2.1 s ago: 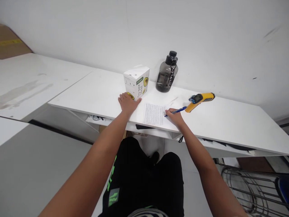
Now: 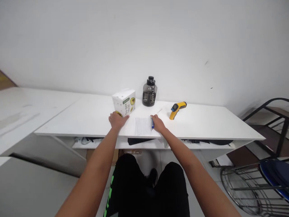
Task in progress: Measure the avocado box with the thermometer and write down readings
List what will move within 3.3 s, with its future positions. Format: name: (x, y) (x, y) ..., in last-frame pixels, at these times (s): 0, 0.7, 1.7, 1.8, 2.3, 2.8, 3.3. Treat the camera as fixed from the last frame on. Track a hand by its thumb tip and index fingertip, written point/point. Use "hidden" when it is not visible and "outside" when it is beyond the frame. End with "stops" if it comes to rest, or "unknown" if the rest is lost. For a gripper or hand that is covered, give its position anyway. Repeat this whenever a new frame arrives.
white avocado box: (124, 102) (125, 103) (118, 185) (125, 183) (138, 180) (136, 177) (137, 181)
yellow infrared thermometer: (178, 108) (178, 108) (166, 209) (167, 216) (168, 212) (163, 203) (161, 212)
left hand: (128, 116)/(118, 113) (129, 114)/(116, 108) (114, 215)/(99, 198) outside/(105, 197) (131, 216)/(113, 192) (130, 211)/(114, 189) (127, 213)/(115, 188)
right hand: (153, 122)/(150, 117) (169, 112)/(183, 109) outside outside outside outside/(161, 213) outside/(155, 206)

